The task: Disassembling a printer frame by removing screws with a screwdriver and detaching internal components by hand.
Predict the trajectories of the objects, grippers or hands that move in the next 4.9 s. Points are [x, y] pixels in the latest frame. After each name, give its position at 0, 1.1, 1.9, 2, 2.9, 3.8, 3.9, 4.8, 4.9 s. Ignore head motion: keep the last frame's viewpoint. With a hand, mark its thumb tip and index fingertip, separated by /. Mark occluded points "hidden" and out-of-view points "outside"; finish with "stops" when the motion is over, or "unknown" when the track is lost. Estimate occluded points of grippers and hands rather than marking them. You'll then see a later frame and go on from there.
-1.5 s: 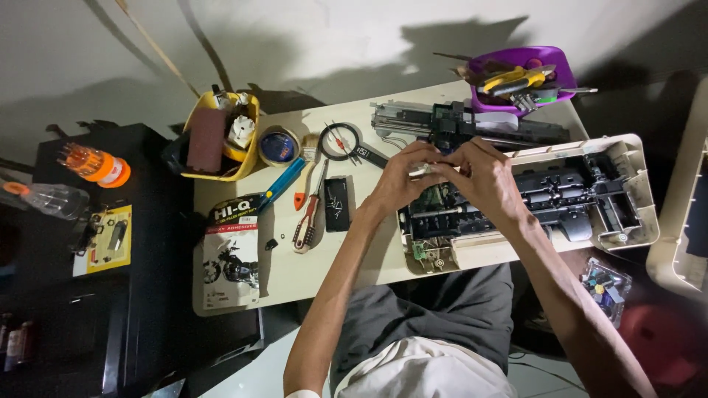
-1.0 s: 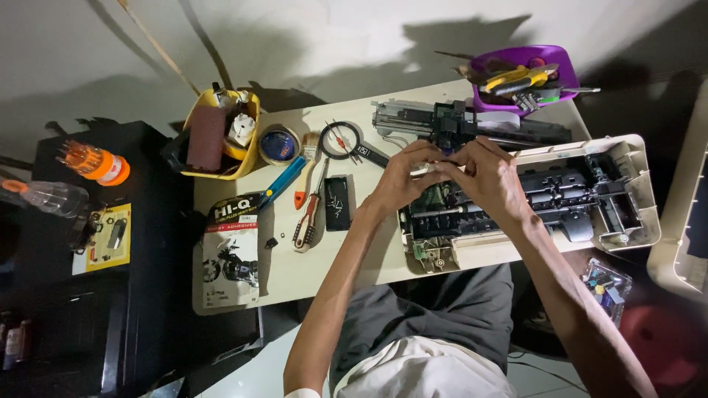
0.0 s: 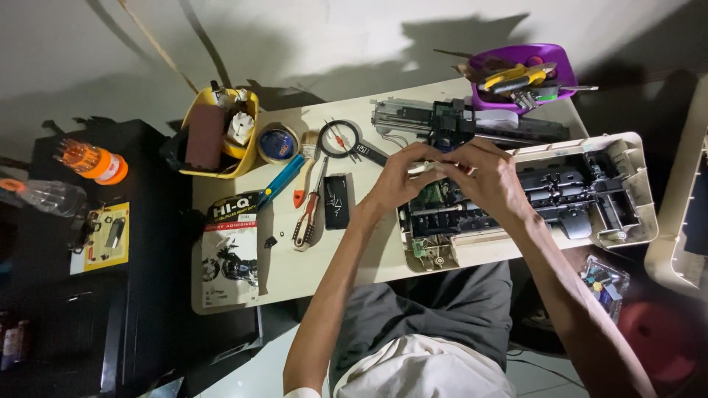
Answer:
left hand: [443, 167]/[448, 154] [446, 168]/[449, 157] [444, 169]/[449, 157] [443, 168]/[450, 157] [444, 169]/[449, 158] [437, 192]/[433, 163] [432, 198]/[425, 168] [419, 194]/[414, 174] [419, 194]/[415, 175]

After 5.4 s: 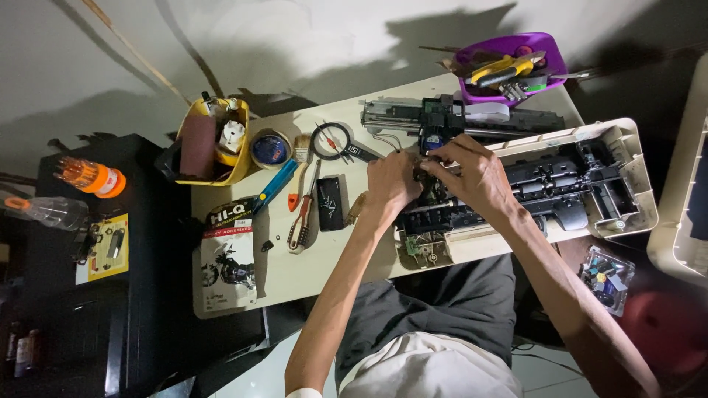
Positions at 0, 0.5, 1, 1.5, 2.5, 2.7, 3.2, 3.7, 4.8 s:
small red-handled screwdriver: hidden hidden hidden hidden [467, 169] [431, 205] [374, 239] [382, 248] [382, 248]
left hand: [417, 180]/[412, 165] [423, 179]/[416, 173] [413, 180]/[416, 170] [410, 178]/[418, 165] [401, 170]/[398, 138] [360, 204]/[362, 193] [351, 249]/[362, 244] [372, 250]/[376, 243] [377, 257]/[375, 251]
right hand: [425, 164]/[430, 154] [428, 166]/[426, 153] [430, 161]/[429, 152] [427, 163]/[435, 157] [442, 163]/[447, 152] [431, 214]/[435, 205] [378, 267]/[374, 270] [391, 293]/[386, 285] [449, 264]/[451, 260]

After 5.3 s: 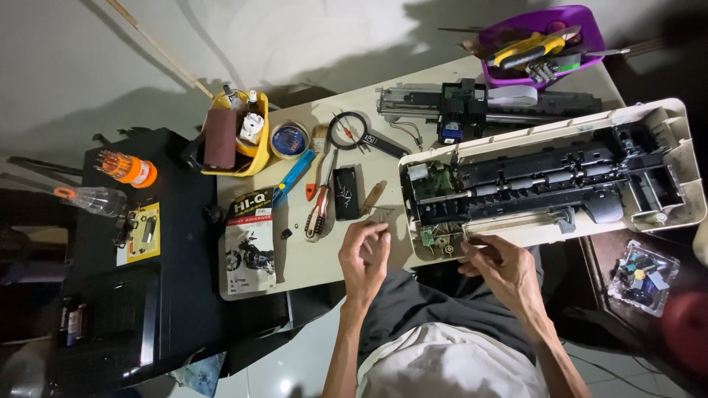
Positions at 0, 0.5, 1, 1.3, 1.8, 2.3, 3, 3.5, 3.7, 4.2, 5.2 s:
beige printer frame with black rollers: [548, 182] [546, 179] [545, 177] [547, 178] [556, 184] [558, 188] [558, 185] [548, 179] [543, 178] [535, 181] [522, 189]
left hand: [387, 234]/[387, 227] [407, 177]/[397, 161] [409, 173]/[406, 154] [407, 180]/[402, 156] [410, 194]/[407, 163] [413, 198]/[410, 164] [413, 197]/[408, 163] [410, 189]/[405, 160] [408, 188]/[405, 160] [407, 188]/[407, 191] [346, 243]/[361, 257]
right hand: [461, 249]/[465, 239] [463, 247]/[465, 236] [464, 246]/[463, 236] [465, 248]/[467, 236] [466, 254]/[465, 240] [466, 255]/[465, 241] [466, 254]/[465, 241] [466, 252]/[464, 242] [466, 252]/[463, 242] [466, 253]/[466, 239] [463, 287]/[476, 245]

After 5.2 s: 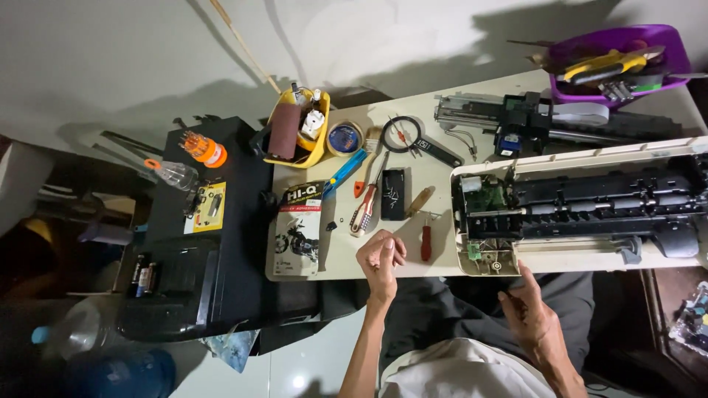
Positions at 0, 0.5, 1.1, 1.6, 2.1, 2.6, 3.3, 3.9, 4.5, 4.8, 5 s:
left hand: [391, 240]/[403, 256] [378, 218]/[382, 214] [389, 203]/[386, 197] [385, 197]/[384, 188] [386, 188]/[388, 179] [392, 189]/[390, 182] [385, 203]/[382, 188] [385, 200]/[380, 183] [384, 198]/[377, 190] [385, 199]/[375, 192] [384, 191]/[384, 189]
right hand: [502, 304]/[521, 263] [503, 305]/[521, 264] [507, 306]/[522, 263] [505, 307]/[522, 265] [508, 308]/[522, 266] [547, 273]/[546, 263] [544, 264]/[543, 264] stops

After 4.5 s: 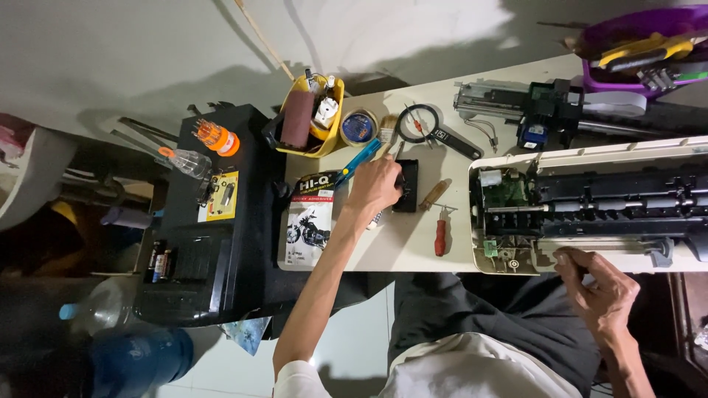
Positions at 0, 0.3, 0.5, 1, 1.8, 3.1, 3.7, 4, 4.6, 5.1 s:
small brown-handled tool: [435, 195] [435, 195] [435, 195] [435, 195] [435, 195] hidden hidden hidden [429, 182] [427, 182]
tiny metal screw: hidden hidden [392, 177] [409, 165] [407, 170] hidden hidden hidden hidden hidden
left hand: [399, 188]/[392, 180] [400, 189]/[390, 181] [400, 181]/[400, 178] [406, 173]/[412, 164] [404, 173]/[407, 171] [402, 221]/[405, 223] [394, 221]/[399, 214] stops
right hand: [564, 258]/[563, 256] [566, 257]/[563, 256] [563, 259]/[563, 256] [565, 257]/[563, 256] [564, 255]/[562, 252] [442, 228]/[439, 213] [446, 205]/[440, 188] [439, 200]/[438, 199] [442, 215]/[435, 192] [441, 211]/[432, 194]

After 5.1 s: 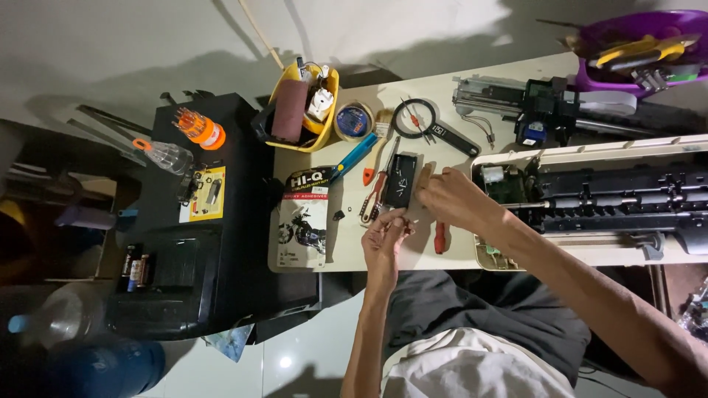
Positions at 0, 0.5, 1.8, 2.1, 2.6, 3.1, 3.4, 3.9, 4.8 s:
small red-handled screwdriver: [439, 235] [442, 228] [423, 220] [423, 220] [417, 223] [413, 225] [405, 231] hidden hidden
left hand: [402, 219]/[406, 210] [449, 246]/[463, 241] [415, 239]/[425, 228] [413, 236]/[427, 228] [410, 234]/[423, 224] [406, 232]/[415, 220] [411, 234]/[428, 224] [425, 247]/[432, 240] [422, 252]/[432, 248]
right hand: [439, 208]/[430, 190] [430, 203]/[429, 202] [441, 195]/[445, 200] [439, 198]/[439, 196] [436, 201]/[439, 199] [434, 202]/[437, 200] [432, 199]/[432, 194] [425, 193]/[423, 187] [427, 199]/[427, 204]

